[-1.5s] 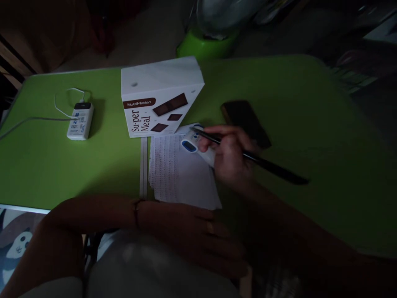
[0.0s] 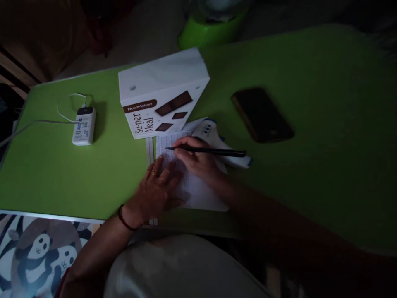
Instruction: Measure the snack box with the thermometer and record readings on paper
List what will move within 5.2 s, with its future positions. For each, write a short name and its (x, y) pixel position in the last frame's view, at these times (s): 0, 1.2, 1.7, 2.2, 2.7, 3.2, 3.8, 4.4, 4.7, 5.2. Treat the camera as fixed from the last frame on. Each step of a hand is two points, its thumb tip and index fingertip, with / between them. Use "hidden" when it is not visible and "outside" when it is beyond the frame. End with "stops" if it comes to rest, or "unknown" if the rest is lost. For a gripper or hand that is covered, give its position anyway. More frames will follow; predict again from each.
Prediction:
black pen: (207, 151) (209, 152) (215, 150) (216, 153) (215, 152) (214, 153) (215, 151) (216, 152) stops
left hand: (182, 202)/(181, 173) (181, 200)/(174, 166) (185, 212)/(180, 173) (195, 218)/(183, 173) (187, 204)/(182, 178) (178, 206)/(181, 178) stops
right hand: (176, 149)/(174, 148) (177, 150)/(178, 149) (184, 146)/(182, 145) (181, 148)/(184, 147) (182, 148)/(185, 150) (181, 149)/(183, 151) (183, 148)/(185, 150) (183, 149)/(185, 151) (182, 149)/(186, 152) (186, 148)/(187, 151)

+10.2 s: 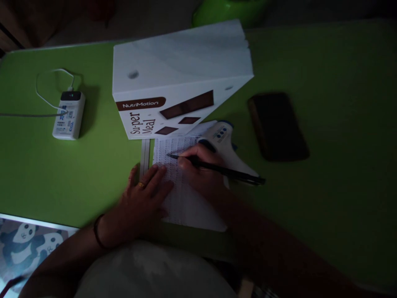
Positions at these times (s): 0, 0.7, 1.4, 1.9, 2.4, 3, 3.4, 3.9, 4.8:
black pen: (216, 168) (218, 168) (185, 174) stops
left hand: (162, 212)/(171, 185) (163, 212)/(171, 184) (187, 275)/(195, 238) outside/(172, 288) outside/(189, 282) unknown
right hand: (177, 158)/(182, 161) (181, 157)/(184, 162) (190, 191)/(170, 184) (186, 269)/(184, 274) (185, 259)/(175, 257) (191, 257)/(189, 262) (190, 232)/(200, 250) (188, 232)/(188, 248) (185, 222)/(187, 233)

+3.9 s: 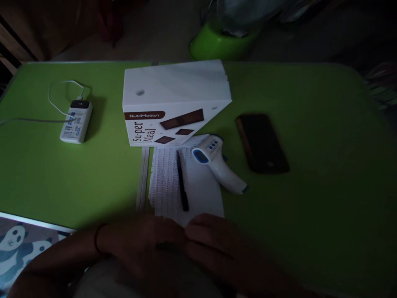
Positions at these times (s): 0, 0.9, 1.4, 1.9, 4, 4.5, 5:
white and blue infrared thermometer: (218, 165) (218, 165) (218, 165) (218, 165) (196, 180) (186, 175) (188, 175)
white Super Meal snack box: (172, 105) (172, 105) (172, 105) (172, 105) (173, 114) (176, 113) (179, 113)
left hand: outside/(191, 259) (190, 248)/(189, 241) (193, 249)/(187, 241) (190, 246)/(185, 240) (150, 138)/(139, 130) (157, 144)/(143, 129) (157, 144)/(144, 131)
right hand: (184, 236)/(183, 252) (181, 227)/(183, 238) (183, 230)/(175, 240) unknown

